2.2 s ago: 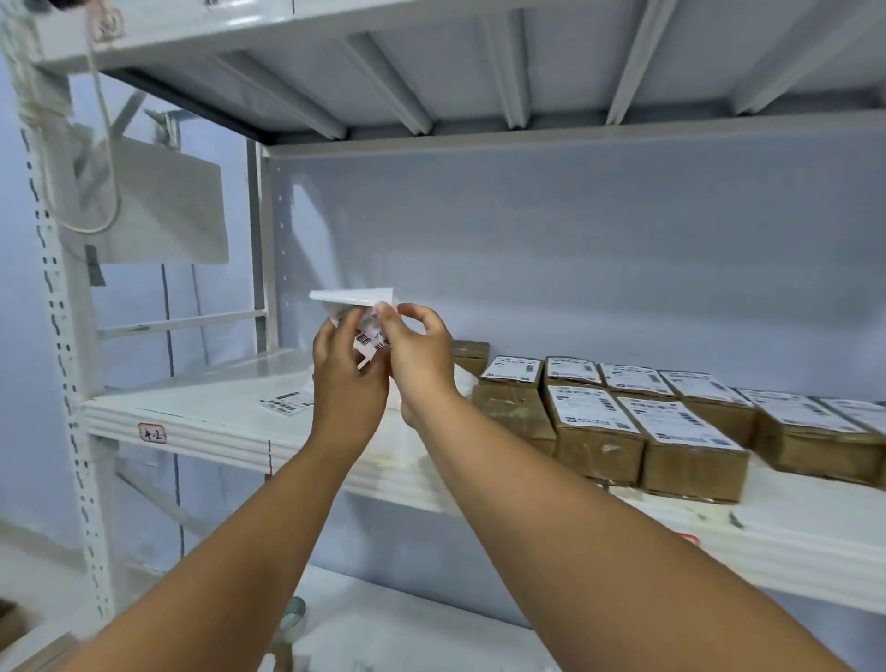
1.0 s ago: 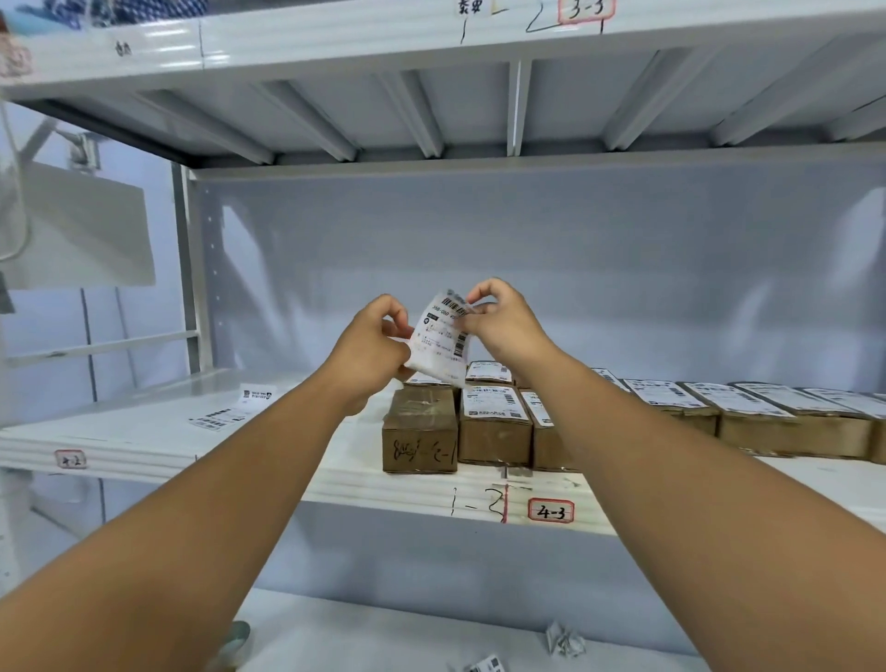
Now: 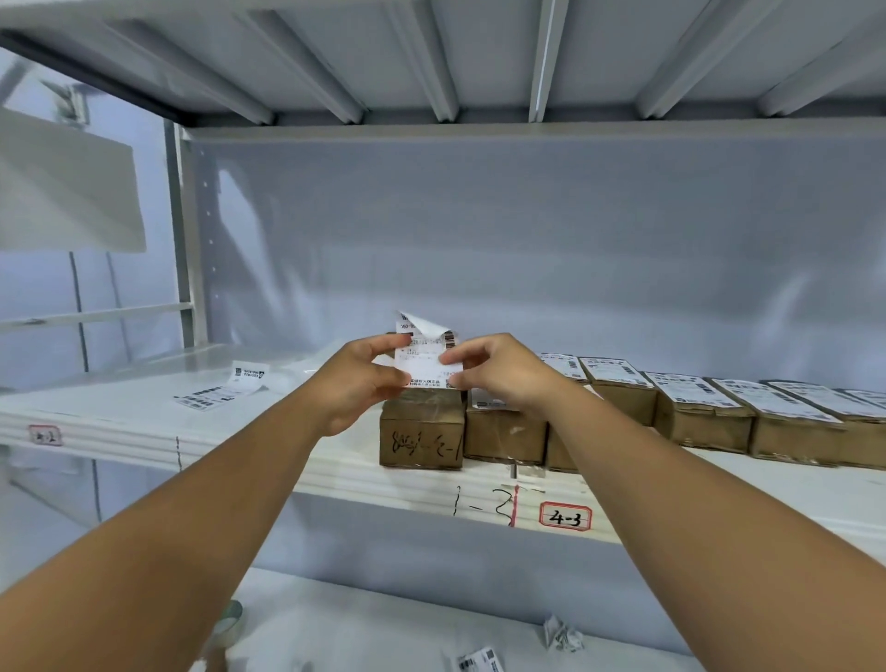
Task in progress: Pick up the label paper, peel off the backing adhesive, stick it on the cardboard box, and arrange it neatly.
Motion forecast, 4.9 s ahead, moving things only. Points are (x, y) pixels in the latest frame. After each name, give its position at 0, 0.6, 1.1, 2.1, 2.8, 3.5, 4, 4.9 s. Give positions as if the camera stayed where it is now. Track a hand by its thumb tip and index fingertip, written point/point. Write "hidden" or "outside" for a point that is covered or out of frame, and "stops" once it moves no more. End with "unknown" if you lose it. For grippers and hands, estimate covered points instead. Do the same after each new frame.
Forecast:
white shipping label: (425, 353) (424, 374) (426, 377) (426, 376) (426, 373) (430, 381) stops
left hand: (409, 383)/(414, 341) (421, 392)/(418, 365) (422, 395)/(420, 366) (424, 393)/(419, 358) (444, 405)/(443, 372) (441, 400)/(440, 360) (440, 400)/(435, 366) (424, 375)/(420, 360)
right hand: (448, 380)/(437, 362) (439, 396)/(433, 381) (436, 397)/(429, 388) (434, 400)/(427, 393) (434, 412)/(419, 390) (458, 396)/(431, 371) (464, 393)/(433, 365) (450, 391)/(434, 363)

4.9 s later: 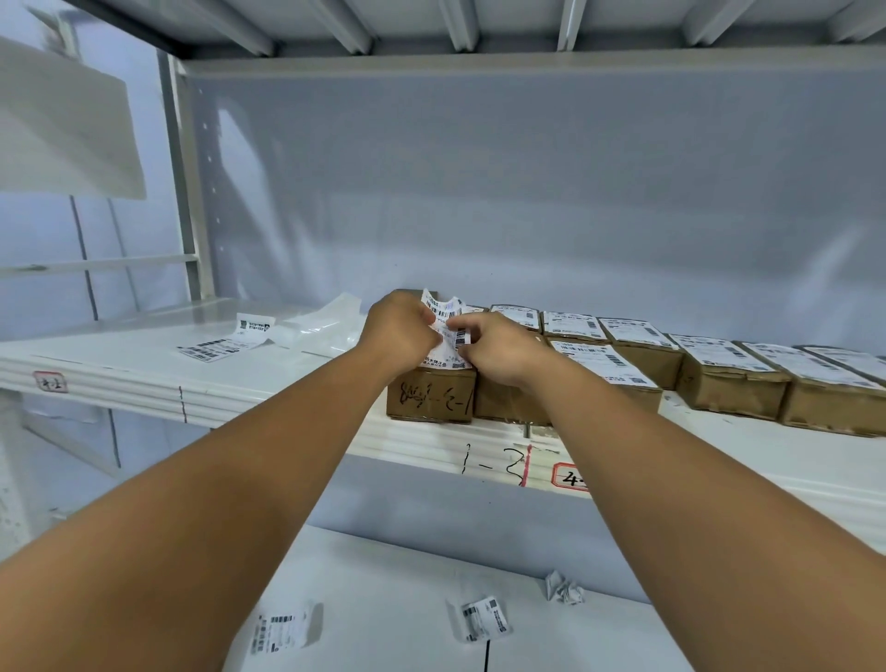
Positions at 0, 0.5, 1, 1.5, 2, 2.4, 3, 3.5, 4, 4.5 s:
white shipping label: (446, 333) (449, 323) (435, 291) (425, 311) (425, 321) (425, 321) (423, 321) (423, 321) (426, 324) (430, 333)
cardboard box with handwriting: (432, 387) (423, 380) (416, 375) (413, 379) (414, 383) stops
left hand: (435, 328)/(431, 313) (426, 303)/(435, 303) (426, 309)/(424, 273) (406, 331)/(423, 304) (408, 339)/(424, 310) (411, 345)/(423, 309) (404, 345)/(420, 310) (401, 341)/(417, 309) (409, 346)/(424, 312) (422, 355)/(423, 320)
right hand: (462, 346)/(445, 316) (470, 346)/(460, 278) (443, 346)/(475, 265) (456, 352)/(460, 295) (450, 315)/(472, 285) (440, 333)/(462, 315) (439, 350)/(453, 331) (440, 345)/(457, 322) (433, 356)/(439, 338) (431, 361)/(438, 336)

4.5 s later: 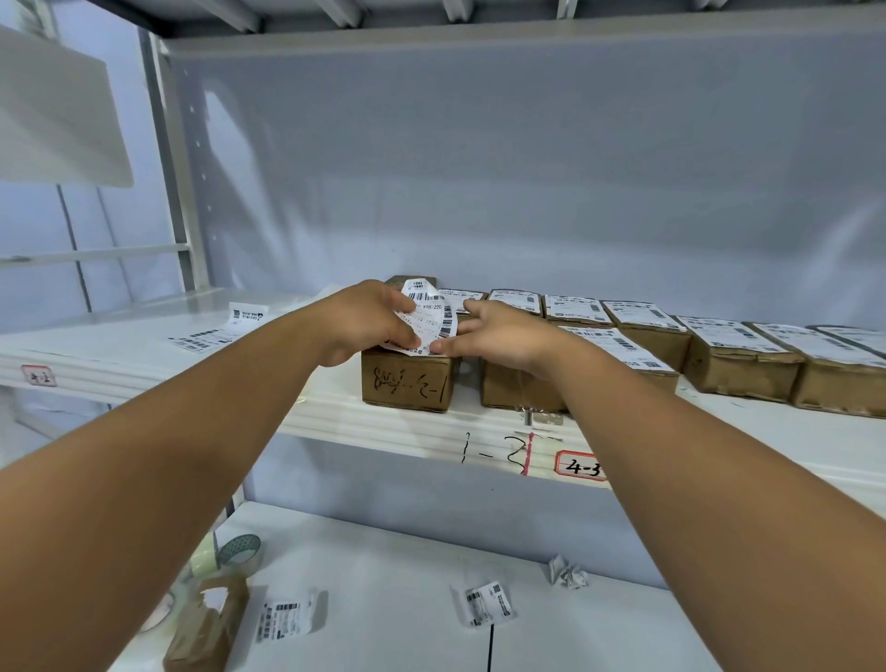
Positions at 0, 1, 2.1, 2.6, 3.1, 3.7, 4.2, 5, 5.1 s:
white shipping label: (426, 319) (433, 312) (425, 322) (427, 323) (419, 332) (421, 314) (415, 350) (410, 337) (410, 336)
left hand: (419, 342)/(420, 305) (427, 339)/(428, 300) (390, 328)/(381, 283) (405, 355)/(408, 343) (415, 348)/(428, 355) (440, 344)/(467, 347) (457, 337)/(455, 356) (392, 328)/(408, 319) (394, 338)/(405, 320)
right hand: (428, 348)/(435, 322) (432, 352)/(456, 286) (428, 346)/(458, 276) (429, 347)/(455, 279) (424, 351)/(454, 323) (425, 349)/(468, 338) (426, 348)/(461, 335) (421, 339)/(424, 332) (420, 339)/(425, 327)

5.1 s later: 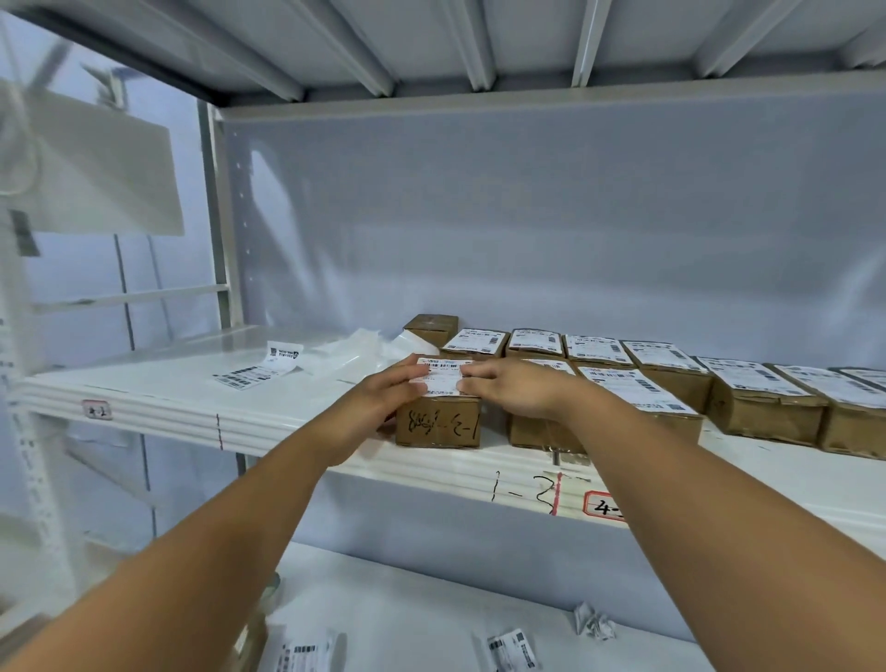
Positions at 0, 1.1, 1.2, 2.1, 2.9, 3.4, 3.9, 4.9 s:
white shipping label: (440, 377) (462, 367) (457, 367) hidden hidden hidden hidden (488, 376)
cardboard box with handwriting: (439, 409) (454, 398) stops
plain taped cardboard box: (432, 328) (432, 328) (432, 328) (428, 334) (401, 262) (346, 273) (379, 269) outside
white shipping label: (260, 367) (260, 367) (260, 367) (260, 367) (260, 367) (284, 357) (259, 308) (715, 343)
left hand: (426, 379)/(435, 361) (451, 359)/(443, 353) (443, 348)/(445, 356) (357, 374)/(356, 374) (316, 336)/(293, 330) (273, 379)/(269, 383) (235, 337)/(252, 311) (677, 363)/(681, 352)
right hand: (451, 380)/(453, 367) (453, 402)/(472, 369) (441, 395)/(481, 375) (402, 322)/(408, 324) (386, 271)/(395, 258) (349, 302)/(334, 247) (373, 299)/(377, 239) (788, 418)/(827, 384)

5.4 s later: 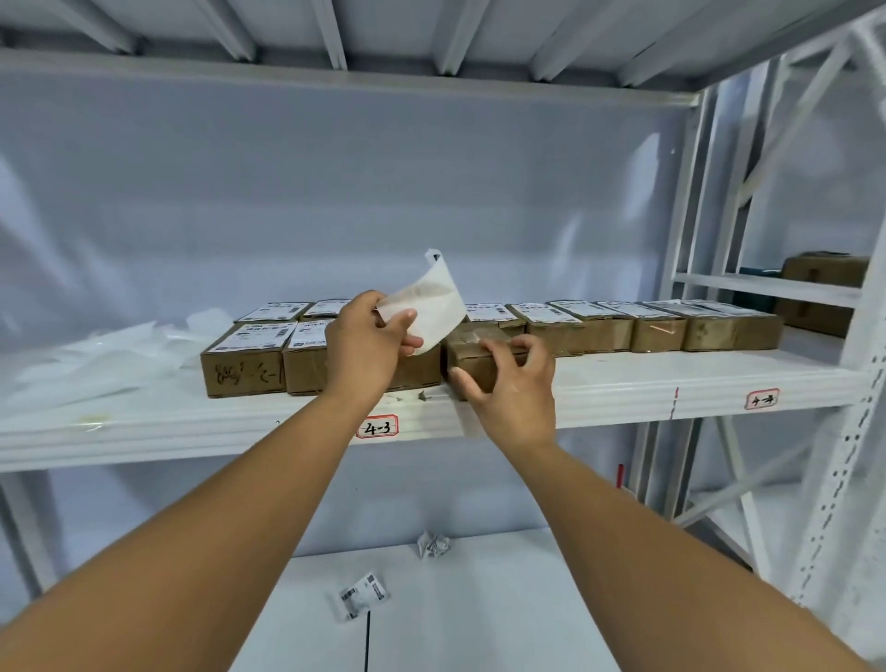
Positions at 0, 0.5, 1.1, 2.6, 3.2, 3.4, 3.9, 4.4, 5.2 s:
white shipping label: (426, 303) (446, 300) (411, 311) (381, 302) (263, 284) (182, 265) outside outside (3, 307)
white backing paper: hidden hidden hidden hidden (383, 279) (380, 269) (123, 290) (115, 317) hidden
left hand: (405, 310)/(401, 317) (412, 323)/(414, 317) (362, 346)/(344, 317) (357, 324)/(367, 312) (209, 305)/(224, 284) (129, 291)/(149, 267) outside outside (34, 331)/(26, 306)
right hand: (457, 367)/(484, 337) (483, 279)/(484, 283) (475, 300)/(459, 307) (371, 336)/(368, 334) (439, 308)/(409, 289) (417, 300)/(402, 271) (160, 337)/(152, 323) (99, 378)/(94, 337) (102, 308)/(94, 318)

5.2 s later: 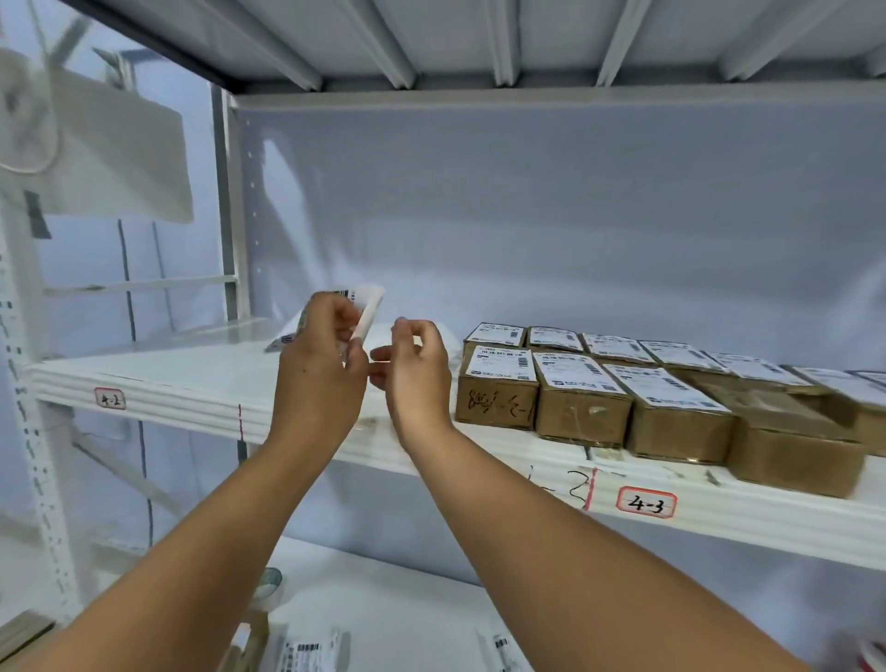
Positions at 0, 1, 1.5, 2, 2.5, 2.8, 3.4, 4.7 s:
white shipping label: (346, 314) (730, 301) (800, 350) (789, 360) (780, 368) (776, 372) (776, 376) (765, 362)
left hand: (354, 337)/(356, 315) (687, 359)/(695, 358) (721, 417)/(769, 406) (790, 413)/(797, 410) (782, 428)/(785, 409) (782, 437)/(780, 416) (781, 436)/(791, 415) (785, 385)/(787, 379)
right hand: (397, 320)/(388, 329) (765, 328)/(772, 310) (819, 367)/(818, 349) (805, 386)/(794, 370) (799, 387)/(786, 372) (800, 387)/(779, 370) (807, 403)/(779, 374) (799, 420)/(766, 373)

